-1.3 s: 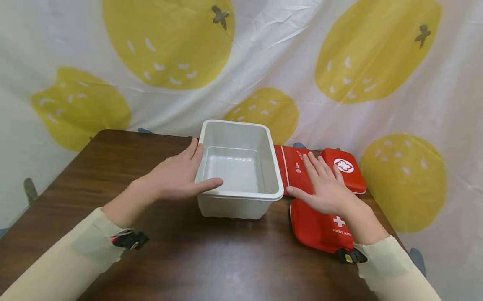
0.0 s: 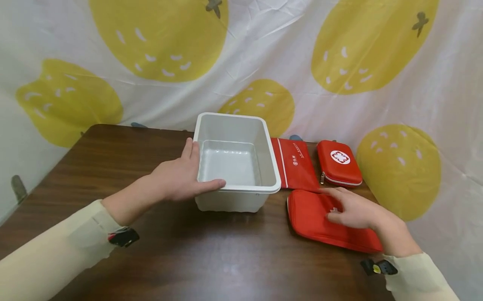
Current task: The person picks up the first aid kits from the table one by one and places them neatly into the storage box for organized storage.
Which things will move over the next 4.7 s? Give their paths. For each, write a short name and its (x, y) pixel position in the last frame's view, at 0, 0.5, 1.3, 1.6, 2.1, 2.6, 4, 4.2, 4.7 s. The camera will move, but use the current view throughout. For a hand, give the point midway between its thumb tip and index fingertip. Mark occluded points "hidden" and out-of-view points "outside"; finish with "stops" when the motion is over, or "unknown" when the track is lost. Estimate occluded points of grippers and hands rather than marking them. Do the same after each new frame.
long red first aid pouch with white cross: (331, 220) (331, 224) (329, 232) (325, 236) (312, 236) (307, 236) (310, 230) (314, 223) (318, 209)
right hand: (319, 200) (320, 205) (332, 213) (330, 216) (317, 211) (314, 203) (311, 197) (315, 191) (321, 180)

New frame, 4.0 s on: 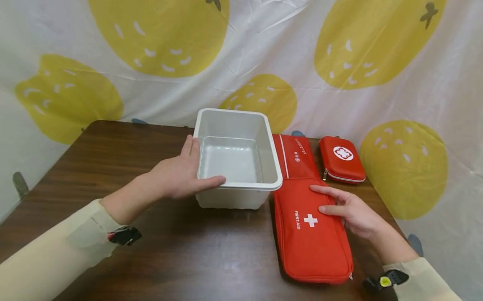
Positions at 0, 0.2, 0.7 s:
long red first aid pouch with white cross: (312, 227) (316, 221) (320, 207)
right hand: (313, 195) (317, 189) (323, 177)

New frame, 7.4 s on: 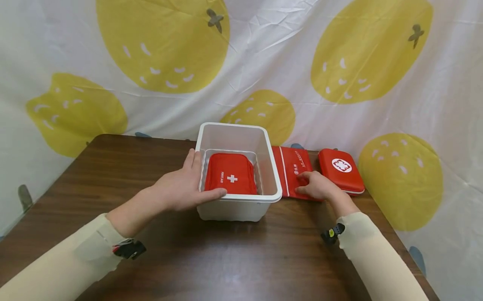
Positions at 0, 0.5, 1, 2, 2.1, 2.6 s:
flat red pouch with white stripe: (296, 172) (295, 179) (295, 190) (294, 203) stops
right hand: (295, 182) (296, 191) (295, 204) (300, 189) (300, 184) (300, 177)

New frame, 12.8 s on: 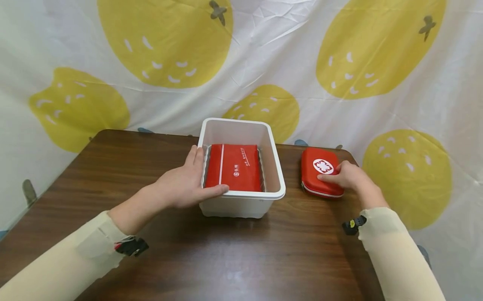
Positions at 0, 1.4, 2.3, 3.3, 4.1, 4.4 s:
red hard first aid case with round logo: (322, 171) (307, 184) (306, 184) (311, 183) (316, 174) (321, 168)
right hand: (327, 175) (316, 175) (310, 169) (314, 155) (321, 146) (323, 139)

